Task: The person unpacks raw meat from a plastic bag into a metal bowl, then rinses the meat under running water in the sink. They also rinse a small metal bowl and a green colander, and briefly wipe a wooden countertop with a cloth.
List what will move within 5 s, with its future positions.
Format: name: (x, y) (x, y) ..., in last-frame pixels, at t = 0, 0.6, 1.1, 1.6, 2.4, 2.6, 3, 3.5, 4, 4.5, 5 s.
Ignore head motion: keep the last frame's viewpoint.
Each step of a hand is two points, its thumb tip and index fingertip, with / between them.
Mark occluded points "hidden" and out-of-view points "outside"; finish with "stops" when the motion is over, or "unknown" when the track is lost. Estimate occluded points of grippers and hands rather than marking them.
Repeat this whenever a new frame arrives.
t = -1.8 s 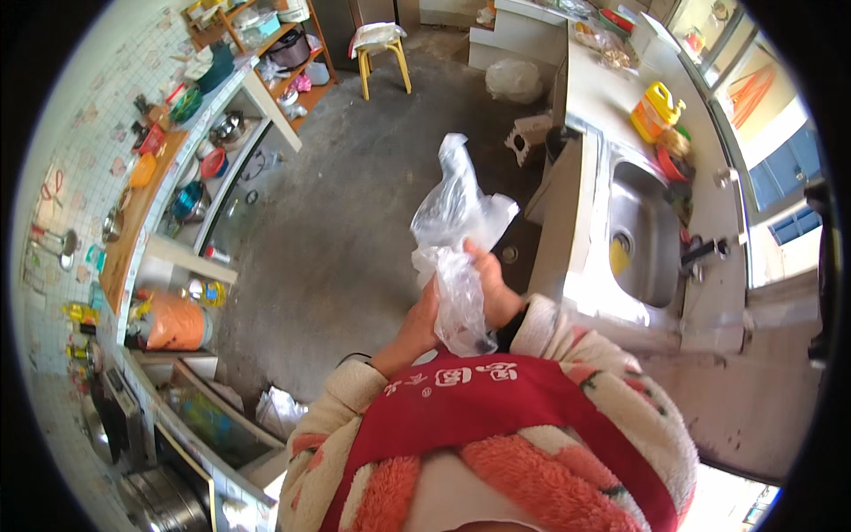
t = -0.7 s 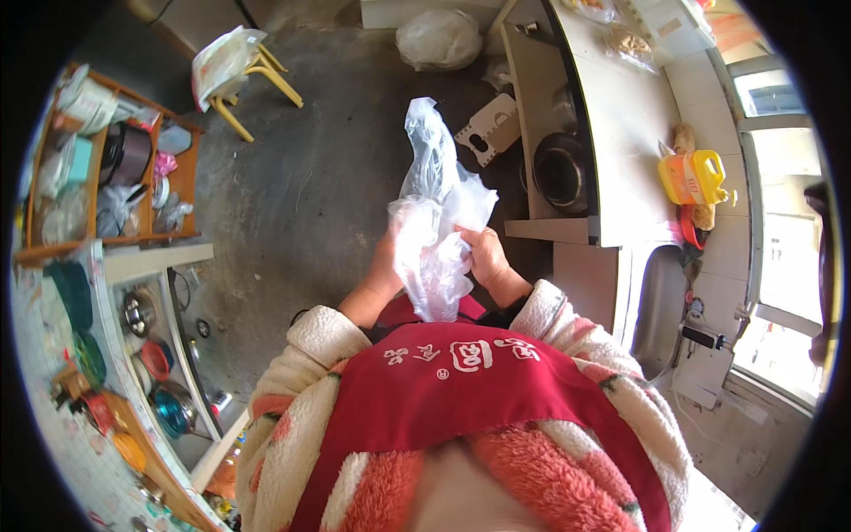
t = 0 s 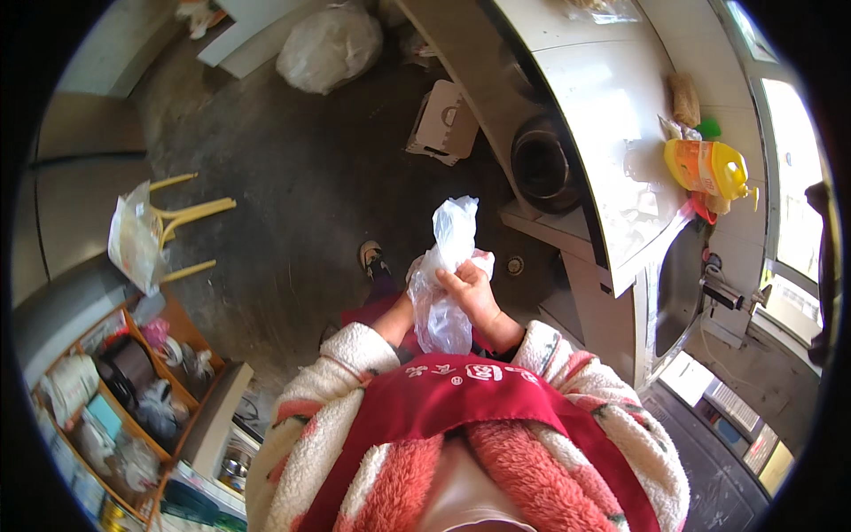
large steel basin: (547, 165) (523, 173) (481, 189) (455, 152) (595, 108) (597, 113) (644, 106) stops
clear plastic bag: (440, 309) (418, 286) (347, 278) (165, 240) (704, 92) (692, 111) (643, 95) (651, 88) (695, 80) (658, 89) (615, 84)
clear plastic bag: (455, 233) (389, 235) (290, 212) hidden hidden (733, 44) (697, 54) (716, 105) (731, 173) stops
piece of raw meat: hidden (430, 250) (358, 226) (217, 103) (734, 101) (719, 114) (711, 110) (700, 103) (687, 96) (679, 89) (640, 96)
left hand: (452, 265)/(460, 256) (397, 256)/(401, 253) (318, 247)/(324, 237) (76, 240)/(94, 199) (717, 49)/(712, 52) (708, 70)/(704, 76) (674, 69)/(673, 72) (677, 79)/(675, 67) outside outside (593, 116)/(594, 110)
right hand: (440, 272)/(439, 269) (529, 196)/(519, 197) (500, 243)/(499, 241) (526, 233)/(523, 227) (637, 181)/(620, 187) (648, 194)/(639, 203) (698, 147)/(737, 130) (674, 125)/(671, 132) (779, 160)/(775, 150) (687, 204)/(683, 190) (644, 131)/(632, 123)

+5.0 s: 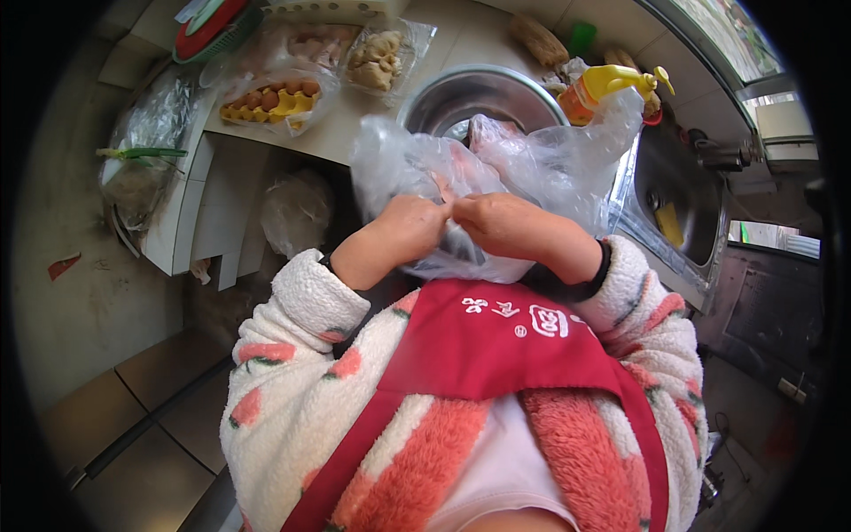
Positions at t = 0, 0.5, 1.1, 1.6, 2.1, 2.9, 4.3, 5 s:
clear plastic bag: (432, 193) (444, 182) (461, 168) (487, 175) (505, 184) (515, 146) (322, 249) (267, 245)
piece of raw meat: (455, 180) (467, 178) (460, 170) (489, 168) (498, 180) (466, 185) stops
left hand: (442, 227)/(440, 219) (461, 173)/(466, 159) (471, 125)/(487, 135) (470, 139)/(492, 149) (458, 149)/(490, 155) (459, 161)/(443, 113) (293, 249)/(300, 236) (228, 260)/(235, 250)
right hand: (467, 224)/(459, 220) (499, 175)/(527, 172) (482, 185)/(490, 178) (539, 182)/(542, 161) (529, 182)/(524, 160) (536, 167)/(523, 156) (462, 186)/(443, 186) (363, 167)/(375, 158)

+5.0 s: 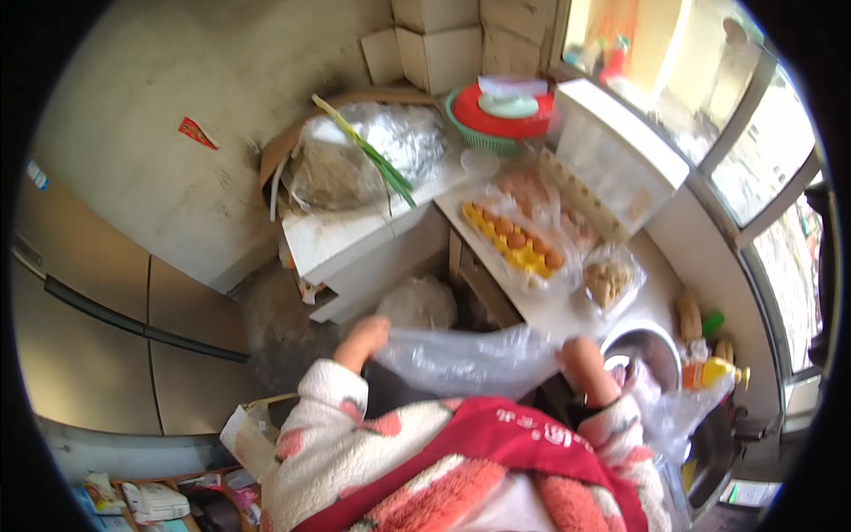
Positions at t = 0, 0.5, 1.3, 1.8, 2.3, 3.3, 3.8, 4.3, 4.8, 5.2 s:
clear plastic bag: (465, 362) (427, 141) (434, 136) stops
clear plastic bag: (681, 406) (681, 406) (681, 406) (669, 405) (671, 404) (692, 366) (666, 351) (658, 350) (633, 378) (626, 392)
piece of raw meat: (632, 376) (632, 376) (632, 376) (632, 376) (632, 376) (641, 366) (645, 361) (630, 369) (629, 377) (633, 392)
left hand: (385, 327)/(393, 322) (368, 108)/(377, 89) (555, 243)/(562, 229) (617, 380)/(622, 374) (614, 380)/(618, 377) (681, 395)/(680, 396) (637, 379)/(647, 373) (661, 362)/(661, 355) (649, 358)/(652, 353) (633, 377)/(640, 370)
right hand: (558, 353)/(566, 351) (618, 365)/(639, 344) (693, 461)/(703, 457) (682, 395)/(675, 403) (646, 406)/(649, 412) (626, 381)/(629, 366) (647, 387)/(656, 378) (641, 380)/(658, 365) (614, 409)/(617, 407) (614, 427)/(614, 427)

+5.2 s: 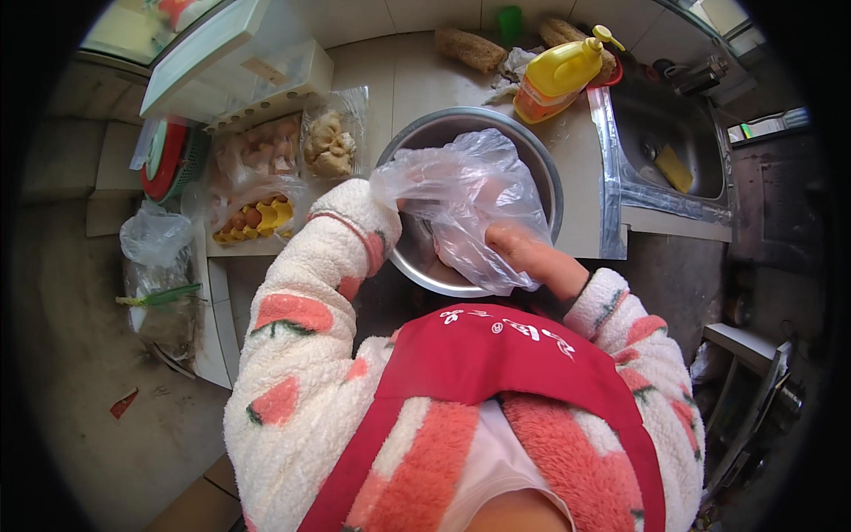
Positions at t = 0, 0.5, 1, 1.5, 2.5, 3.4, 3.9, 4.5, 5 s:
clear plastic bag: (465, 202) (479, 210) (473, 203) (462, 204) (436, 134) (437, 199) (130, 247) (139, 231) (139, 231)
piece of raw meat: (479, 190) (479, 195) (456, 173) (449, 210) (463, 180) stops
left hand: (447, 189)/(453, 169) (473, 204)/(477, 174) (423, 194)/(443, 165) (408, 181)/(448, 182) (303, 134)/(315, 129) (355, 225)/(364, 222) (88, 299)/(87, 295) (233, 218)/(224, 215) (402, 227)/(404, 227)
right hand: (490, 249)/(492, 246) (505, 165)/(501, 150) (502, 163)/(482, 179) (491, 217)/(479, 227) (577, 93)/(544, 92) (532, 160)/(549, 179) (486, 208)/(486, 187) (559, 335)/(566, 318) (617, 423)/(624, 415)

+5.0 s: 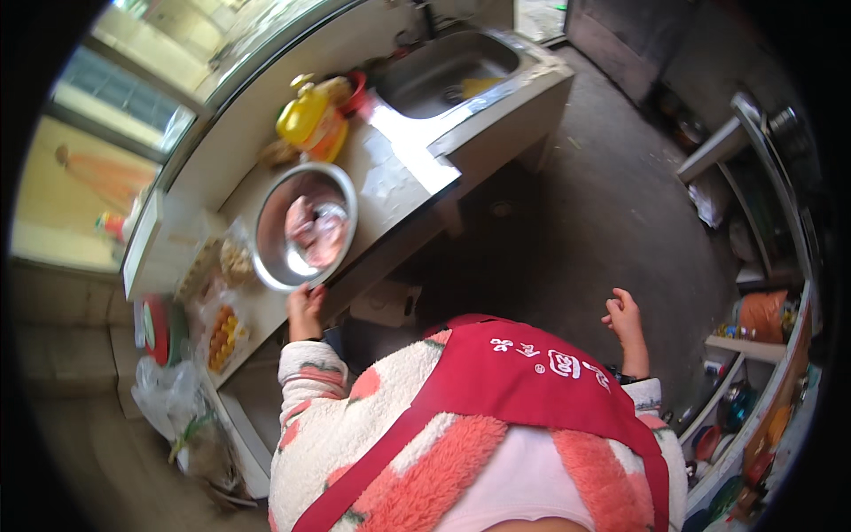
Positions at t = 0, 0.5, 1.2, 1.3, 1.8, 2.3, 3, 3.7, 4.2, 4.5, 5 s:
small steel bowl: hidden (802, 390) (802, 390) (802, 390) (802, 390) (802, 390) (802, 390) (798, 390) (805, 370) (805, 333) (771, 266)
left hand: (303, 284)/(306, 284) (495, 209)/(499, 217) (690, 196)/(685, 193) (707, 215)/(712, 206) (745, 215)/(742, 216) (800, 342)/(796, 345) (793, 380)/(788, 381) (797, 382)/(792, 382) (799, 358)/(797, 360) (797, 324)/(795, 324) (756, 269)/(753, 268)
right hand: (610, 302)/(614, 291) (668, 303)/(670, 298) (715, 369)/(711, 372) (720, 364)/(719, 366) (774, 366)/(770, 367) (759, 445)/(753, 447) (751, 464)/(747, 464) (754, 460)/(751, 463) (797, 410)/(797, 408) (800, 336)/(804, 329) (756, 276)/(754, 274)

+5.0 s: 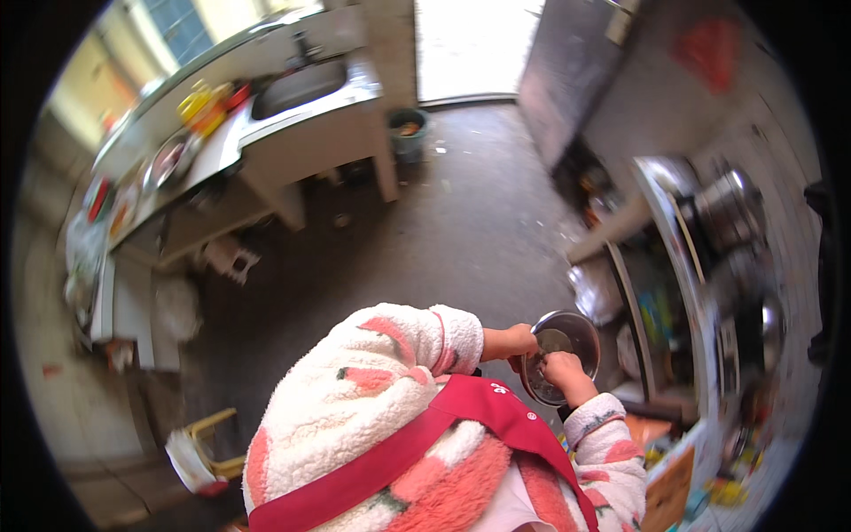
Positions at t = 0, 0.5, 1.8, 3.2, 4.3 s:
small steel bowl: (558, 356) (388, 195) (223, 143) (171, 128) (166, 130)
left hand: (529, 352)/(532, 351) (372, 223)/(375, 223) (221, 164)/(224, 167) (169, 163)/(163, 159) (163, 199)/(157, 197)
right hand: (544, 368)/(548, 366) (418, 210)/(411, 201) (246, 147)/(246, 154) (194, 124)/(195, 131) (184, 119)/(187, 115)

